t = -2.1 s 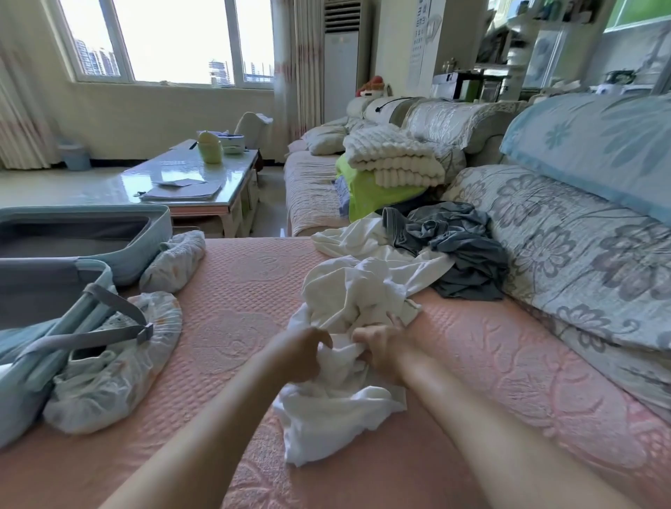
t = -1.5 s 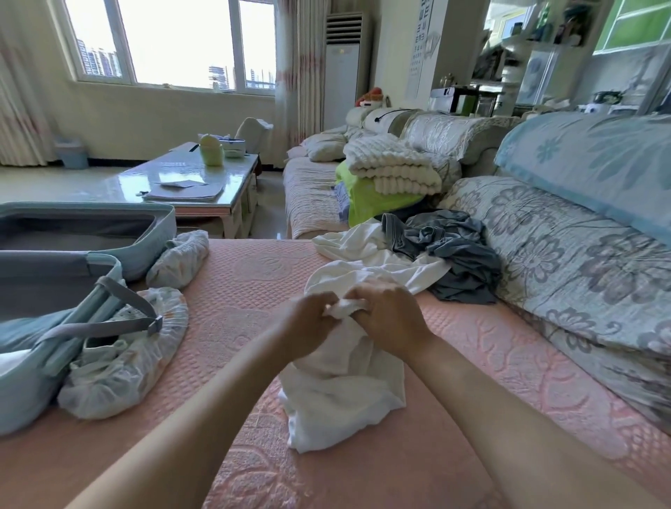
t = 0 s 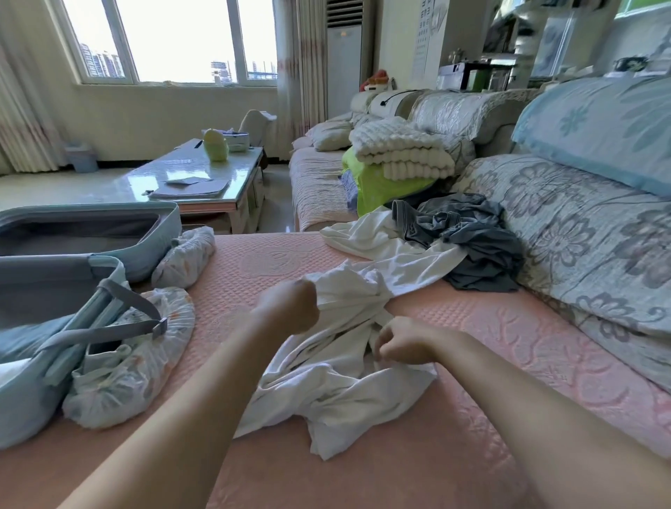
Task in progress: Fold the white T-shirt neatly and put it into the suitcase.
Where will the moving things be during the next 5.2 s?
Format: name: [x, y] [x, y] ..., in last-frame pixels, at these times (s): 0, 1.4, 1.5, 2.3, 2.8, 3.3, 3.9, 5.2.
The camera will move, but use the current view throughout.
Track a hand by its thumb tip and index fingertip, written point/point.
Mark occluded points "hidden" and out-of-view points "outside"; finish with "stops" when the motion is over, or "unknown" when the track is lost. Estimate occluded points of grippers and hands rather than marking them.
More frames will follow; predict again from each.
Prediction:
white long-sleeved T-shirt: [341, 357] [335, 354] [339, 358] [352, 349] [347, 357] [336, 359] [323, 361] [315, 393]
left hand: [308, 306]/[307, 305] [317, 303]/[329, 291] [333, 343]/[332, 338] [303, 354]/[305, 356] [335, 320]/[337, 296] [275, 344]/[268, 342] [283, 267]/[290, 265] [288, 357]/[298, 311]
right hand: [387, 353]/[378, 360] [419, 332]/[406, 336] [415, 339]/[404, 343] [447, 339]/[447, 335] [369, 334]/[354, 328] [380, 309]/[366, 270] [320, 264]/[313, 247] [361, 354]/[339, 332]

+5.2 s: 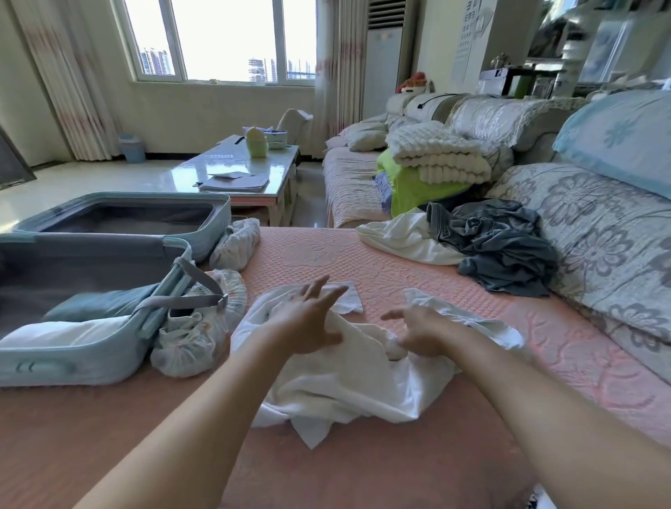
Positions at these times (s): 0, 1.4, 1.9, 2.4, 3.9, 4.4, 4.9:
white long-sleeved T-shirt: [356, 367] [366, 360] [358, 323] [366, 309] [385, 278] [373, 288] [375, 301]
left hand: [336, 334]/[345, 295] [338, 287]/[331, 295] [330, 231]/[321, 237] [352, 233]/[343, 228] [410, 306]/[415, 305] [342, 320]/[345, 309] [330, 402]/[343, 354]
right hand: [399, 337]/[379, 317] [400, 317]/[400, 310] [419, 240]/[422, 252] [393, 244]/[394, 239] [437, 319]/[415, 300] [419, 323]/[402, 325] [423, 341]/[408, 318]

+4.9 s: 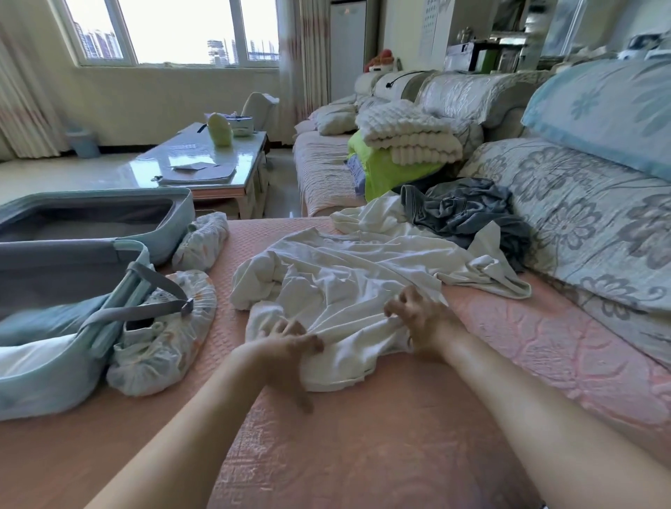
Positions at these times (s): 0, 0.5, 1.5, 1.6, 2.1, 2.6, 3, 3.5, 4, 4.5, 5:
white long-sleeved T-shirt: [351, 294] [352, 292] [371, 350] [382, 365] [377, 358] [375, 382] [363, 372] [357, 391] [355, 323] [357, 311] [362, 310]
left hand: [310, 405]/[322, 352] [282, 302]/[281, 277] [311, 416]/[322, 421] [349, 408]/[349, 406] [427, 434]/[430, 425] [349, 386]/[360, 379] [241, 453]/[247, 406] [254, 385]/[253, 384] [254, 301]/[240, 265] [318, 277]/[325, 270] [300, 286]/[311, 255]
right hand: [404, 331]/[387, 308] [426, 282]/[421, 265] [456, 399]/[464, 414] [456, 381]/[455, 397] [490, 377]/[468, 370] [397, 373]/[389, 369] [298, 501]/[307, 464] [301, 392]/[301, 393] [270, 283]/[267, 258] [337, 251]/[332, 255] [326, 278]/[316, 278]

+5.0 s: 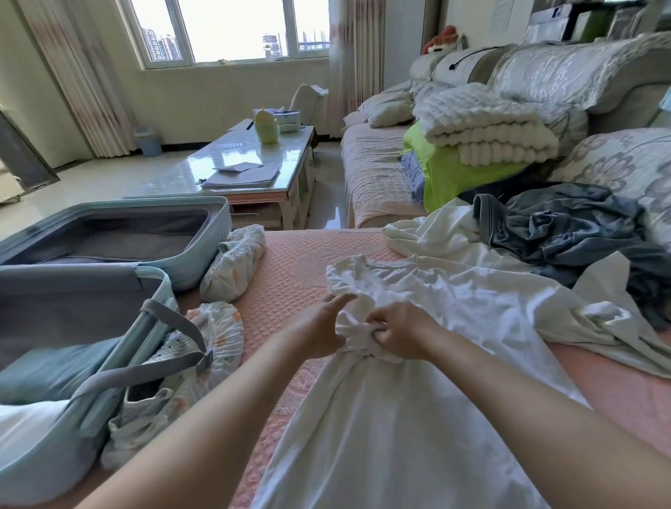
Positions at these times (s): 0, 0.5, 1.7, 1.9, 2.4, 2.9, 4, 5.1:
white long-sleeved T-shirt: [425, 378] [422, 372] [382, 361] [367, 361] [372, 359] [371, 354] [414, 363] [414, 358]
left hand: [343, 336]/[358, 294] [265, 237]/[282, 239] [256, 340]/[260, 323] [246, 282]/[251, 275] [246, 292]/[246, 281] [264, 284]/[270, 275] [400, 269]/[400, 266] [593, 320]/[613, 276]
right hand: [377, 328]/[363, 325] [342, 277]/[340, 283] [308, 299]/[287, 285] [309, 274]/[303, 275] [300, 318]/[291, 283] [329, 293]/[333, 274] [438, 266]/[433, 253] [646, 315]/[634, 307]

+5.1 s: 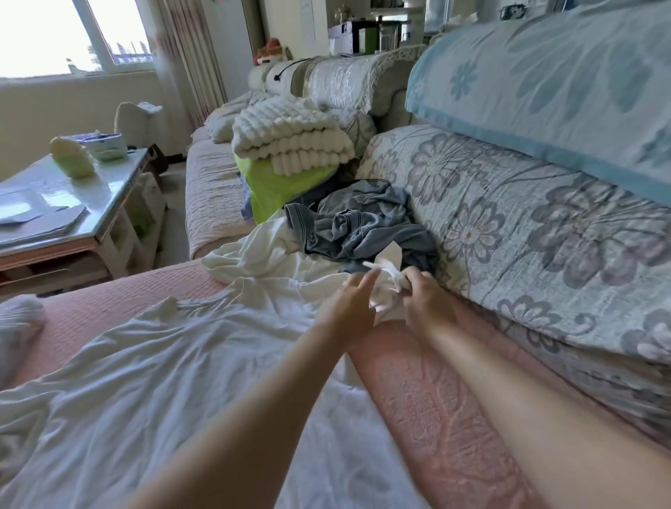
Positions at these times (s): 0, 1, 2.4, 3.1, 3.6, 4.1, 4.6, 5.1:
white long-sleeved T-shirt: [225, 404] [206, 483] [196, 461] [224, 437] [201, 450] [185, 456] [222, 435] [178, 442]
left hand: [370, 309]/[377, 266] [141, 414]/[159, 418] [129, 398]/[129, 406] [184, 401]/[200, 374] [110, 425]/[112, 388] [76, 423]/[92, 420] [182, 393]/[173, 356] outside
right hand: [407, 293]/[399, 287] [276, 381]/[252, 384] [252, 328]/[249, 328] [280, 377]/[271, 361] [261, 377]/[235, 350] [234, 365]/[229, 370] [263, 340]/[280, 306] [3, 433]/[14, 399]

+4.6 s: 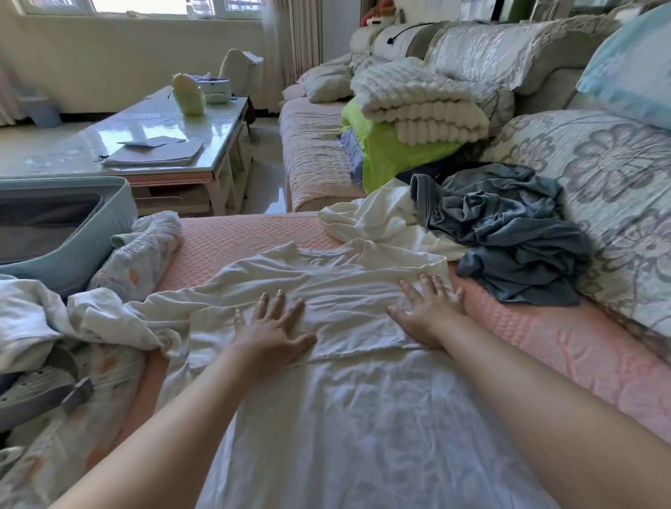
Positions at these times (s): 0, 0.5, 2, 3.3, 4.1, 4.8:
white long-sleeved T-shirt: [341, 383] [323, 379] [338, 382] [331, 367] [330, 387] [332, 370]
left hand: [314, 335]/[302, 298] [139, 328]/[146, 292] [266, 347]/[276, 321] [252, 276]/[261, 267] [211, 353]/[221, 345] [233, 263]/[240, 257]
right hand: [389, 304]/[404, 275] [186, 327]/[188, 300] [352, 303]/[343, 301] [335, 293]/[326, 272] [338, 344]/[313, 336] [327, 296]/[331, 298]

